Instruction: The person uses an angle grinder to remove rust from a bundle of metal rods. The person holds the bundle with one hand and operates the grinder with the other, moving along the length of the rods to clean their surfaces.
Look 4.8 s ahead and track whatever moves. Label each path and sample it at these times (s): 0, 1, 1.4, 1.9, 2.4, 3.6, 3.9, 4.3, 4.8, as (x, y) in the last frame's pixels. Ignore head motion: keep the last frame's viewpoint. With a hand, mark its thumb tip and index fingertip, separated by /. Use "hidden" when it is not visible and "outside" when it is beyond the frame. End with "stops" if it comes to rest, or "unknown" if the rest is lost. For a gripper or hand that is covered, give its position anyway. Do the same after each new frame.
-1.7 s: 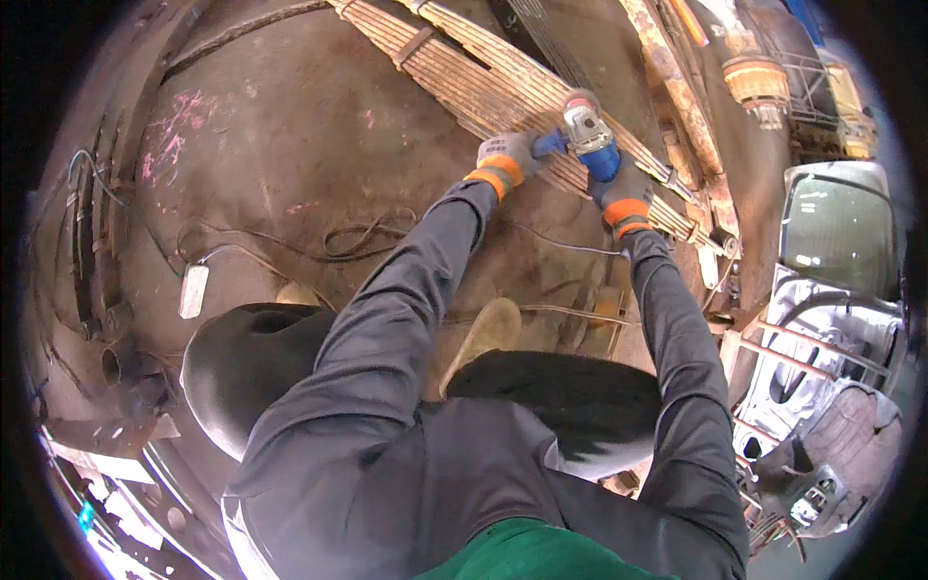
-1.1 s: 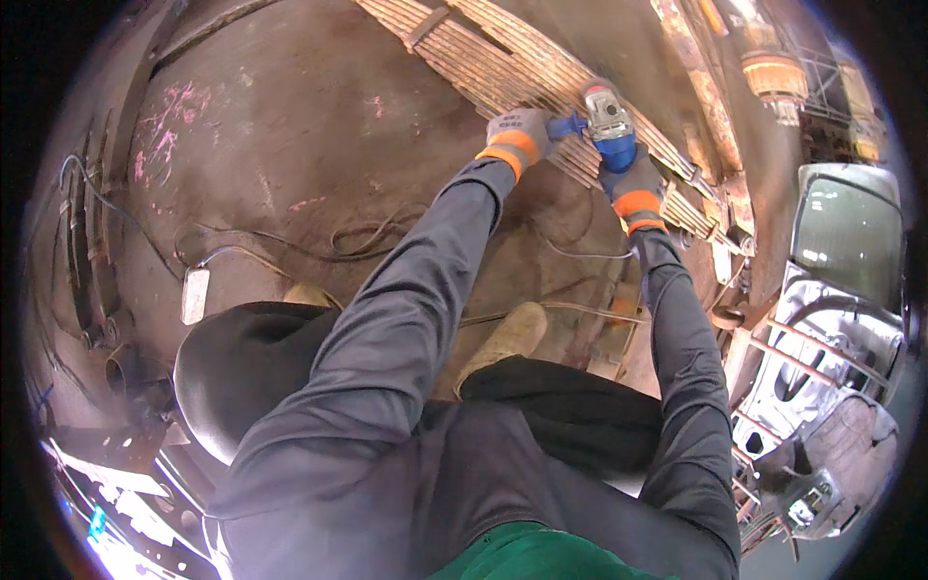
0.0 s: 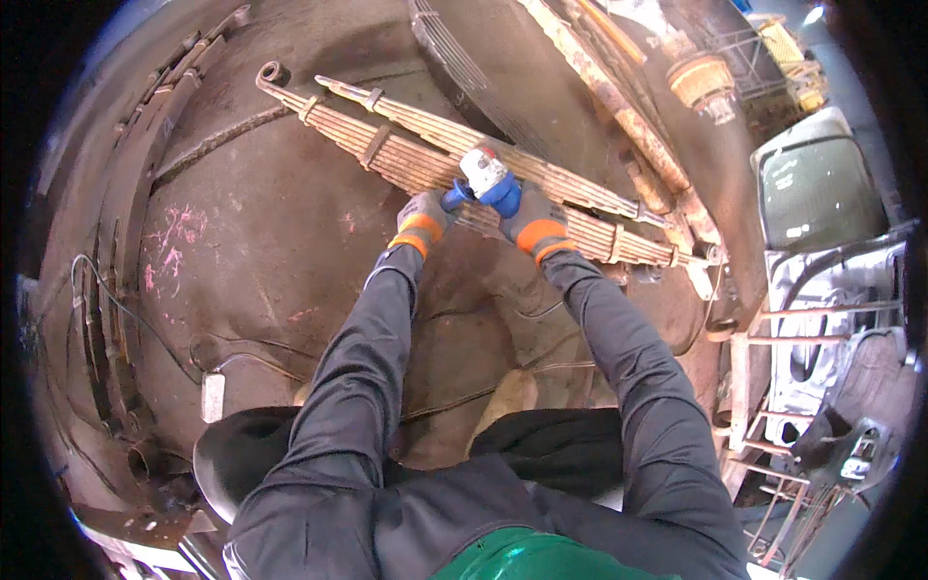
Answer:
blue and silver angle grinder: (490, 180) (505, 183) (464, 178) (551, 213) (513, 200) (564, 231) (525, 213) (480, 188) (547, 219)
left hand: (457, 210)/(445, 204) (467, 217)/(460, 210) (437, 211)/(424, 210) (509, 235)/(491, 230) (476, 232)/(458, 224) (523, 245)/(510, 238) (484, 235)/(471, 227) (451, 220)/(435, 219) (500, 241)/(487, 236)
right hand: (509, 217)/(520, 189) (513, 217)/(529, 195) (483, 211)/(497, 186) (548, 246)/(566, 231) (521, 236)/(536, 215) (563, 267)/(582, 249) (529, 247)/(546, 226) (504, 227)/(514, 206) (546, 256)/(563, 236)

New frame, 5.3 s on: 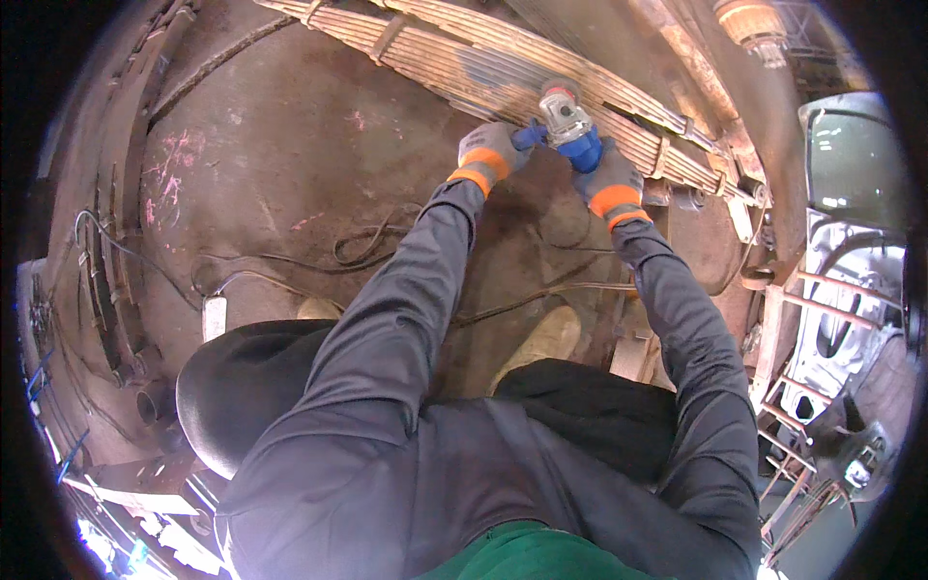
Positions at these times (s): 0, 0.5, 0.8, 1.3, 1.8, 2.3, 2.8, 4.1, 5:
blue and silver angle grinder: (571, 129) (504, 106) (518, 108) (584, 132) (503, 96) (576, 132) (563, 117) (506, 90) (588, 115)
left hand: (529, 147)/(510, 144) (474, 140)/(465, 133) (489, 142)/(477, 136) (542, 149)/(522, 145) (472, 133)/(461, 128) (533, 151)/(514, 146) (516, 140)/(503, 135) (472, 124)/(457, 119) (540, 133)/(527, 126)
right hand: (578, 170)/(595, 150) (532, 145)/(544, 123) (543, 152)/(557, 127) (585, 174)/(606, 152) (527, 134)/(540, 113) (578, 171)/(597, 149) (567, 159)/(586, 135) (529, 124)/(540, 105) (591, 152)/(608, 128)

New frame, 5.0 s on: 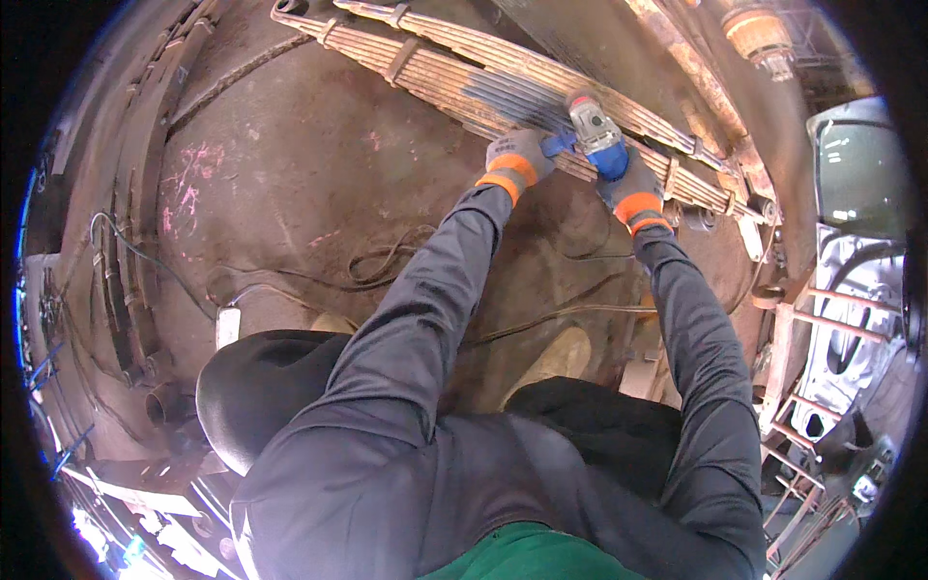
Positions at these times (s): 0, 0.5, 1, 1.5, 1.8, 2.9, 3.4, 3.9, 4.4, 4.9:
blue and silver angle grinder: (599, 138) (582, 118) (541, 85) (550, 92) (536, 87) (550, 87) (535, 71) (505, 56) (536, 74) (583, 104)
left hand: (551, 156)/(539, 148) (537, 135)/(528, 120) (501, 112)/(489, 106) (506, 115)/(489, 108) (506, 110)/(488, 104) (507, 108)/(484, 105) (496, 100)/(480, 95) (478, 87)/(457, 87) (488, 100)/(475, 98) (536, 121)/(518, 117)
right hand: (601, 174)/(619, 150) (582, 159)/(603, 140) (548, 125)/(567, 104) (551, 132)/(571, 110) (550, 125)/(565, 101) (551, 126)/(571, 107) (547, 108)/(565, 87) (524, 91)/(538, 68) (541, 117)/(560, 93) (582, 141)/(603, 129)

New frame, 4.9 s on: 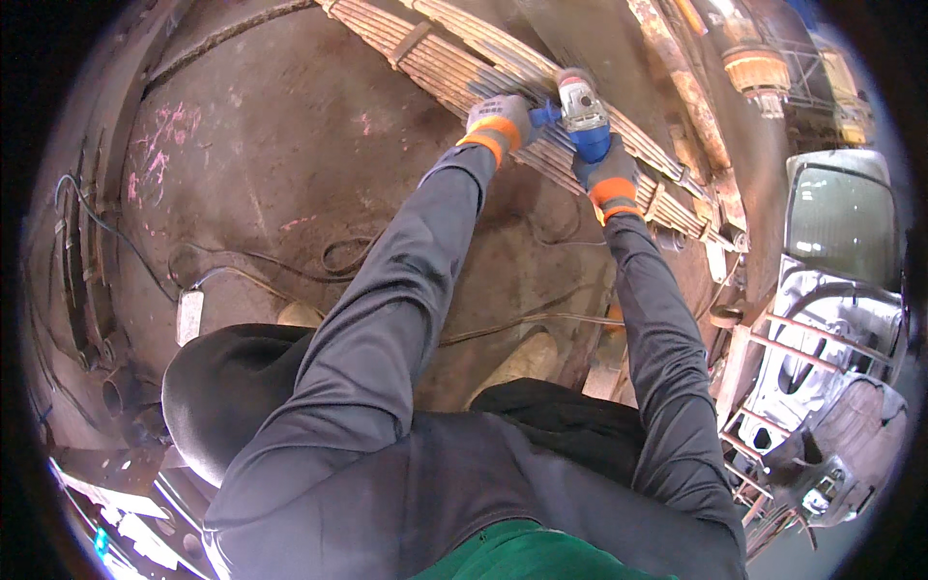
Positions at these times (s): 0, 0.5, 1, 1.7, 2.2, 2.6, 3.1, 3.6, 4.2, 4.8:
blue and silver angle grinder: (584, 117) (541, 96) (546, 96) (515, 71) (499, 57) (533, 82) (553, 107) (524, 77) (511, 83) (591, 141)
left hand: (534, 127)/(515, 119) (492, 110)/(478, 105) (491, 113)/(479, 105) (470, 92)/(454, 88) (459, 82)/(442, 78) (481, 101)/(466, 95) (501, 122)/(483, 114) (476, 98)/(461, 95) (473, 99)/(457, 99) (542, 145)/(530, 136)
right hand: (577, 154)/(598, 145) (544, 138)/(565, 113) (547, 139)/(568, 117) (503, 106)/(540, 88) (501, 96)/(524, 77) (528, 123)/(556, 99) (552, 146)/(574, 121) (524, 121)/(548, 95) (527, 122)/(545, 96) (580, 179)/(605, 159)

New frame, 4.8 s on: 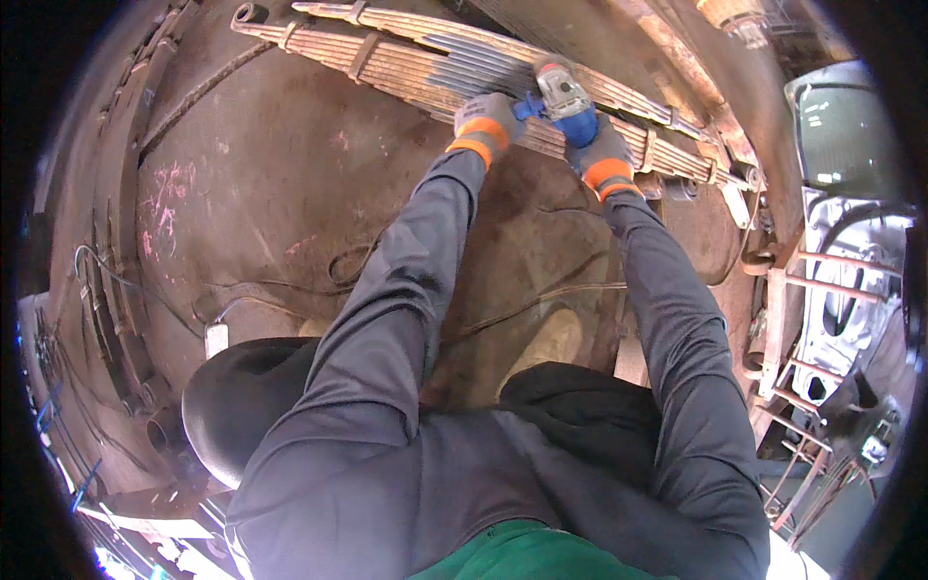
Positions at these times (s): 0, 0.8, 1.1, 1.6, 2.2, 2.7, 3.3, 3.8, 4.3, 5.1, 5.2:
blue and silver angle grinder: (567, 104) (505, 88) (562, 112) (593, 132) (553, 110) (586, 126) (539, 106) (585, 114) (521, 90) (576, 113) (570, 110)
left hand: (519, 120)/(507, 114) (470, 108)/(448, 107) (515, 123)/(500, 118) (552, 136)/(540, 129) (515, 123)/(498, 116) (544, 127)/(531, 120) (496, 120)/(482, 113) (542, 114)/(525, 110) (484, 108)/(468, 101) (531, 121)/(515, 115) (526, 118)/(508, 112)
right hand: (566, 144)/(587, 119) (525, 129)/(540, 106) (564, 154)/(583, 134) (587, 171)/(610, 151) (565, 150)/(582, 129) (581, 162)/(603, 143) (555, 148)/(567, 122) (578, 153)/(602, 131) (539, 137)/(549, 112) (575, 152)/(596, 127) (570, 150)/(591, 124)

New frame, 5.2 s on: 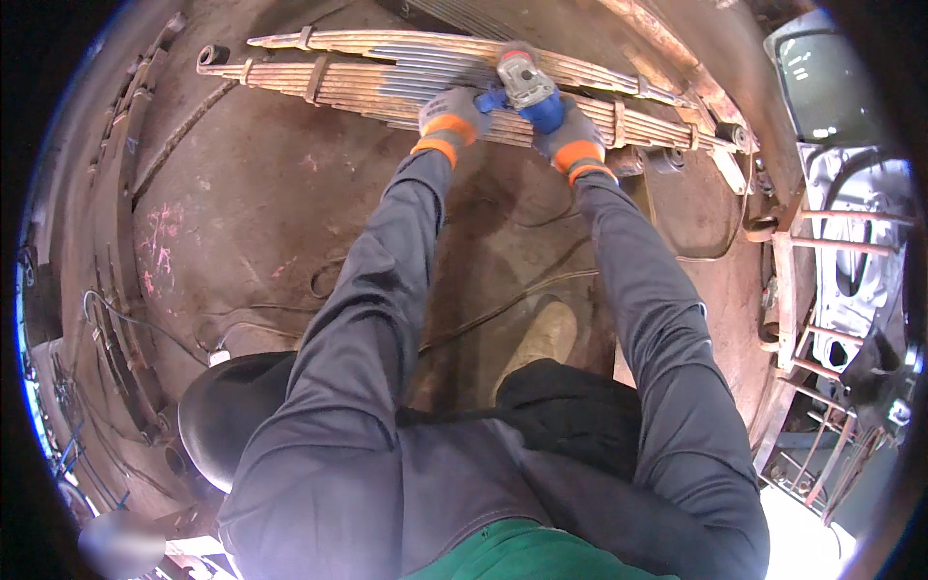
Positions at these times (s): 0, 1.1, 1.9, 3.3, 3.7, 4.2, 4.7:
blue and silver angle grinder: (531, 91) (559, 103) (560, 93) (515, 75) (455, 61) (469, 57) (584, 92)
left hand: (486, 106)/(469, 104) (519, 105)/(506, 95) (514, 100)/(497, 95) (474, 98)/(461, 96) (426, 96)/(411, 99) (430, 96)/(418, 96) (530, 113)/(524, 110)
right hand: (537, 131)/(555, 101) (560, 142)/(581, 120) (556, 134)/(581, 109) (525, 111)/(542, 82) (478, 94)/(489, 67) (490, 98)/(502, 68) (588, 131)/(606, 108)

